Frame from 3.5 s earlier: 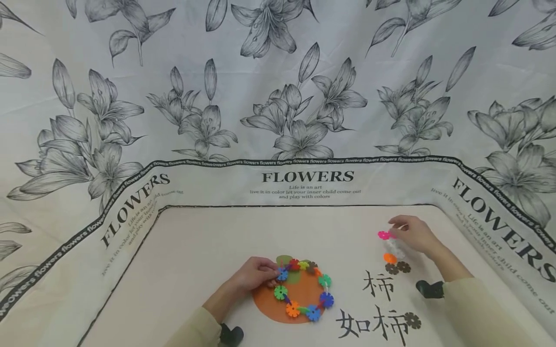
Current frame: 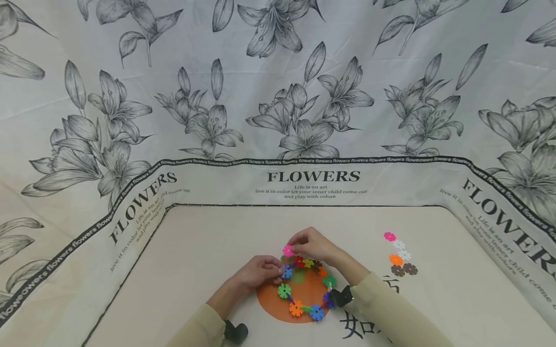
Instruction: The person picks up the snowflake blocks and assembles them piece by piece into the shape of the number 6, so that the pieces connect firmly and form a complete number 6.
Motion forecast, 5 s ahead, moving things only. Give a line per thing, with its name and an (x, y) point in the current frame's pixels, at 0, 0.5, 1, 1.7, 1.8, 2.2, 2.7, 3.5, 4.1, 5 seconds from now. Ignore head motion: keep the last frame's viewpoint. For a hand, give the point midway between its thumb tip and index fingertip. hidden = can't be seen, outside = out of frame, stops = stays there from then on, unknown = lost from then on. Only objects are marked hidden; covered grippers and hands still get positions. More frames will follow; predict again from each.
pink snowflake block: (390, 236) (390, 236) (390, 236) (390, 236) (390, 236) (390, 236) (390, 236) (390, 236) (381, 231) (305, 239)
left hand: (293, 268) (292, 268) (292, 269) (293, 269) (293, 269) (294, 267) (296, 264) (300, 260) (300, 259) (299, 253)
right hand: (298, 246) (296, 250) (294, 252) (326, 239) (335, 237) (363, 233) (402, 230) (400, 235) (388, 228) (315, 236)

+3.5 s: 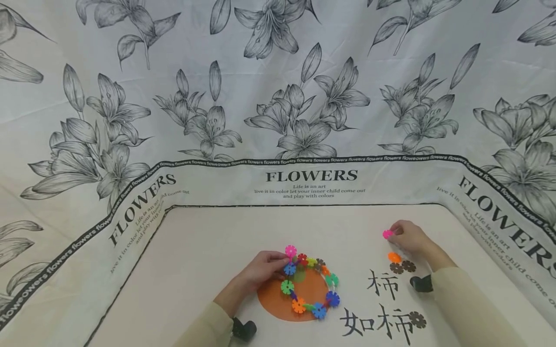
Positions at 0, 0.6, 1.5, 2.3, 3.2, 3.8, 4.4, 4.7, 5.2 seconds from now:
pink snowflake block: (388, 234) (379, 229) (304, 238) (292, 241) stops
right hand: (398, 233) (386, 227) (314, 235) (302, 236) (301, 240) (299, 242) (297, 244) (309, 235) (376, 229)

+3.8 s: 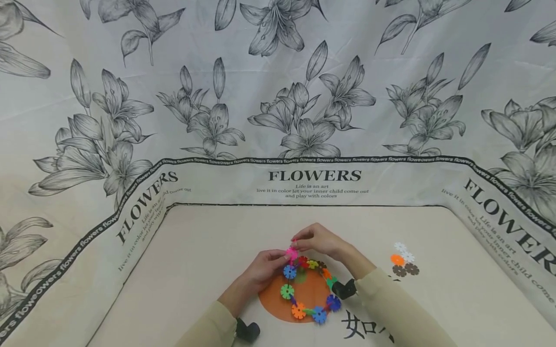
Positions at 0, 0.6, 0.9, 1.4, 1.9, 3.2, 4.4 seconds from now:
white snowflake block: (400, 248) (400, 248) (400, 248) (400, 248) (400, 248) (383, 238) (299, 234)
right hand: (301, 243) (299, 245) (311, 236) (379, 231) (406, 240) (392, 236) (310, 231)

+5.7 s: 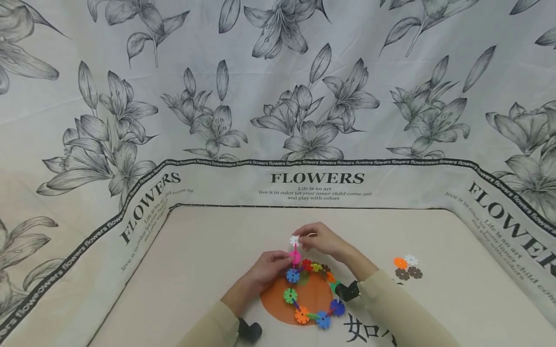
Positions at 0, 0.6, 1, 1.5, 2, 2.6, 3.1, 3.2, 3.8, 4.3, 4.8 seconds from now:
brown snowflake block: (424, 327) (424, 327) (424, 327) (424, 327) (424, 327) (424, 327) (423, 331) (423, 331) (361, 273) (318, 247) (305, 240)
left hand: (304, 257) (305, 255) (303, 250) (303, 250) (302, 252) (302, 251) (302, 251) (302, 251) (302, 251) (300, 249) (300, 246)
right hand: (305, 237) (306, 238) (307, 241) (336, 241) (393, 255) (429, 314) (433, 326) (433, 327) (370, 274) (328, 248) (314, 241)

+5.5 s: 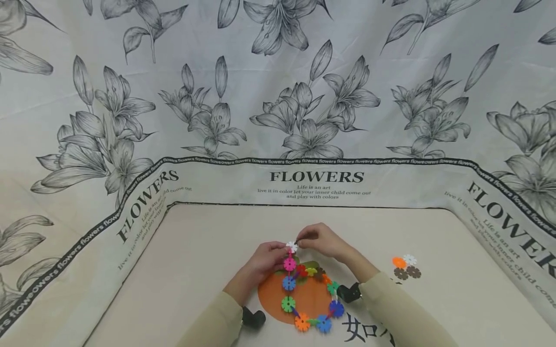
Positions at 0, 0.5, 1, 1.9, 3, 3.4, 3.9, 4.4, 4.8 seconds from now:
orange snowflake block: (400, 262) (400, 262) (400, 262) hidden (398, 262) (398, 263) (377, 257) (348, 245) (328, 240)
right hand: (306, 242) (306, 241) (305, 243) (353, 237) (406, 261) (406, 261) (383, 253) (357, 243) (338, 237)

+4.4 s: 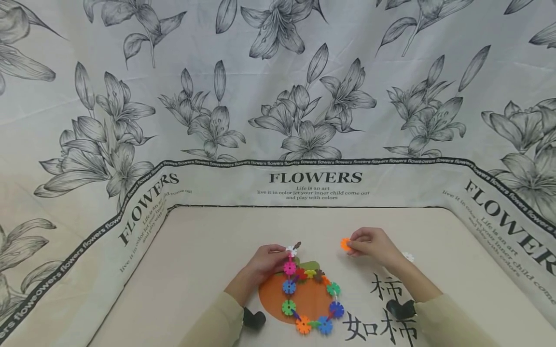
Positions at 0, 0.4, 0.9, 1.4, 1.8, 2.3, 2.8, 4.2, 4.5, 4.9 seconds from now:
orange snowflake block: (347, 245) (327, 240) (310, 238) (304, 239) stops
right hand: (356, 242) (338, 237) (321, 235) (315, 237) (315, 238) (314, 239) (322, 239) (408, 271) (407, 271) (398, 270)

